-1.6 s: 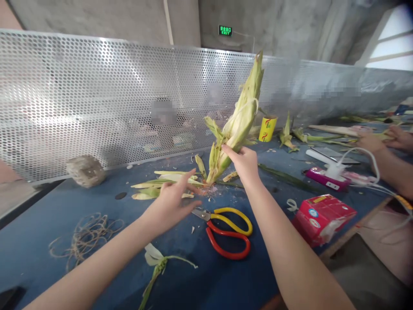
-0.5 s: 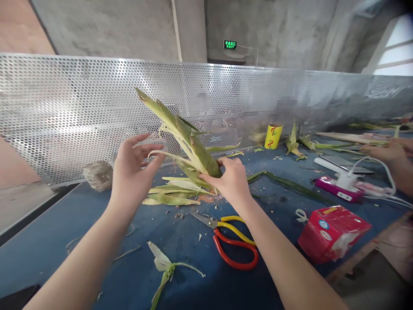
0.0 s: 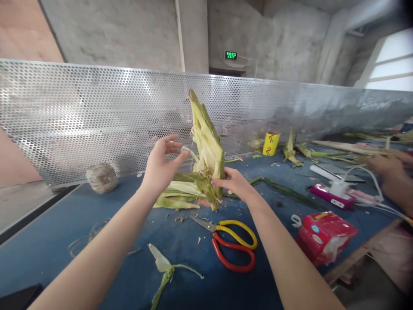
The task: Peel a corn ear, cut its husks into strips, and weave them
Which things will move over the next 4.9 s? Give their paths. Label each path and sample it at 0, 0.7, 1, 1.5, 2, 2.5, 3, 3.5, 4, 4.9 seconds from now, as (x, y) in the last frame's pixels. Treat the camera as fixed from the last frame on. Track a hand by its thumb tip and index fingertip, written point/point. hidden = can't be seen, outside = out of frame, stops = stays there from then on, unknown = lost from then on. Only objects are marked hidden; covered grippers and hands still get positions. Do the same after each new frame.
corn ear in green husk: (208, 148) (223, 147) (241, 149) (230, 155) (210, 148) (204, 152) (203, 153) (214, 150) (231, 149) (243, 143)
thin pale husk strip: (188, 152) hidden hidden hidden hidden (186, 154) (180, 163) (186, 167) (182, 169) (181, 166)
left hand: (189, 151)/(179, 137) (181, 186)/(191, 155) (165, 211)/(172, 187) (172, 235)/(168, 192) (208, 175)/(187, 153) (206, 166)/(190, 152) (204, 168)/(190, 151) (201, 182)/(188, 167) (195, 182)/(194, 186) (192, 185)/(189, 186)
right hand: (211, 181)/(211, 175) (218, 173)/(218, 171) (233, 157)/(230, 163) (224, 164)/(225, 173) (212, 175)/(212, 174) (210, 175)/(214, 168) (206, 180)/(215, 170) (213, 176)/(216, 171) (216, 168)/(218, 165) (235, 162)/(237, 161)

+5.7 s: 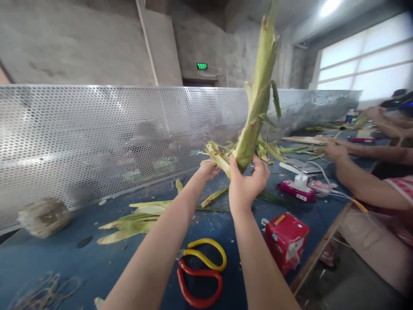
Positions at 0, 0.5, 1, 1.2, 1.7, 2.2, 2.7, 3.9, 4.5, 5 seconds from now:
corn ear in green husk: (258, 99) (212, 144) (173, 167) (168, 170) (141, 189) (125, 199) (139, 187) (137, 189) (135, 188) (128, 192)
right hand: (234, 157)/(246, 154) (205, 170)/(209, 168) (170, 203)/(172, 195) (172, 210)/(171, 198) (164, 219)/(165, 192) (163, 210)/(167, 198) (170, 202)/(175, 206) (161, 212)/(158, 205) (159, 210)/(157, 210) (186, 192)/(194, 202)

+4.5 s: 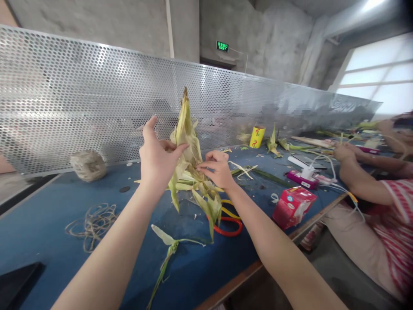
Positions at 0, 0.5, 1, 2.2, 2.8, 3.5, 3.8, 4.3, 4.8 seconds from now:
corn ear in green husk: (187, 145) (187, 145) (188, 144) (193, 146) (191, 146) (193, 137) (190, 141) (175, 151) (185, 155)
left hand: (186, 146)/(156, 119) (185, 146)/(158, 119) (184, 147)/(158, 118) (191, 145)/(166, 121) (186, 145)/(172, 128) (200, 152)/(171, 112) (184, 138)/(158, 108) (168, 137)/(137, 90) (160, 150)/(146, 92)
right hand: (198, 167)/(196, 167) (215, 160)/(222, 168) (213, 184)/(218, 187) (210, 137)/(210, 134) (200, 127)/(199, 122) (189, 118)/(197, 120) (194, 117)/(197, 126) (176, 126)/(183, 135) (191, 126)/(199, 134)

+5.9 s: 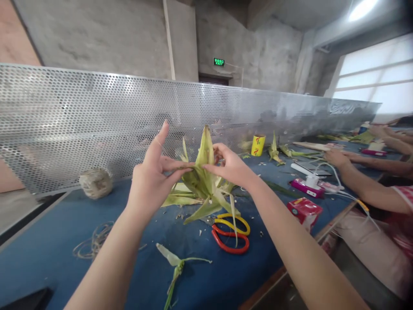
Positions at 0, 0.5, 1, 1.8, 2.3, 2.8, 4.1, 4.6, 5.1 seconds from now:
corn ear in green husk: (206, 165) (210, 160) (211, 157) (212, 152) (209, 152) (195, 152) (218, 155) (227, 157) (222, 158)
bunch of broad corn husk leaves: (197, 181) (196, 187) (207, 187) (194, 201) (179, 203) (162, 209) (198, 196) (205, 192) (208, 189)
left hand: (188, 168)/(163, 124) (188, 183)/(177, 131) (197, 205)/(208, 165) (180, 234)/(197, 214) (156, 241)/(180, 230) (135, 257)/(153, 240) (206, 194)/(196, 167) (215, 183)/(201, 154) (218, 186)/(202, 164)
right hand: (205, 163)/(206, 155) (208, 174)/(211, 174) unknown

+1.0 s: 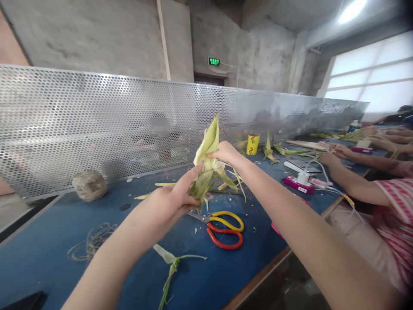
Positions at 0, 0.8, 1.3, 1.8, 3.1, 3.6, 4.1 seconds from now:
corn ear in green husk: (205, 156) (206, 151) (204, 152) (190, 152) (213, 155) (222, 157) (217, 157)
bunch of broad corn husk leaves: (200, 186) (188, 200) (173, 202) (157, 208) (194, 195) (201, 191) (203, 188)
left hand: (191, 203)/(202, 165) (174, 231)/(191, 212) (151, 239)/(174, 227) (131, 254)/(148, 237) (202, 193)/(191, 167) (210, 182)/(196, 154) (213, 185)/(197, 163)

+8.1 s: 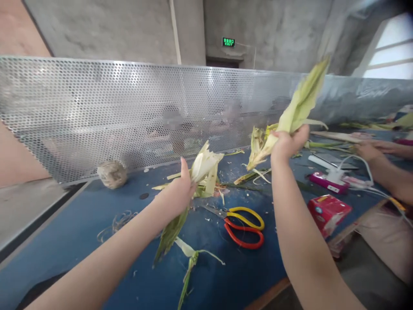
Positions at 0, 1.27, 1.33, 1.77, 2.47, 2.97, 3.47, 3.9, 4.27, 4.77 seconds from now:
corn ear in green husk: (292, 116) (237, 129) (231, 133) (207, 152) (176, 153) (173, 165) (169, 170) (159, 170) (154, 168) (145, 168)
scissors with red and yellow handles: (237, 222) (237, 222) (237, 222) (237, 222) (237, 222) (232, 221) (261, 197) (222, 227) (219, 223) (216, 226)
bunch of broad corn husk leaves: (192, 185) (251, 173) stops
left hand: (198, 180)/(186, 158) (210, 158)/(203, 142) (214, 160)/(206, 144) (222, 178)/(189, 153) (198, 176)/(179, 159) (192, 172)/(185, 167) (180, 168)/(176, 169) (171, 166)/(166, 167) (172, 167)/(164, 165) (171, 170)/(161, 165)
right hand: (278, 135)/(287, 125) (242, 141)/(237, 133) (236, 145)/(230, 137) (203, 163)/(209, 154) (235, 187)/(229, 184) (250, 228)/(239, 219) (258, 210)/(260, 206) (211, 214)/(223, 235) (218, 200)/(209, 241) (217, 200)/(204, 245)

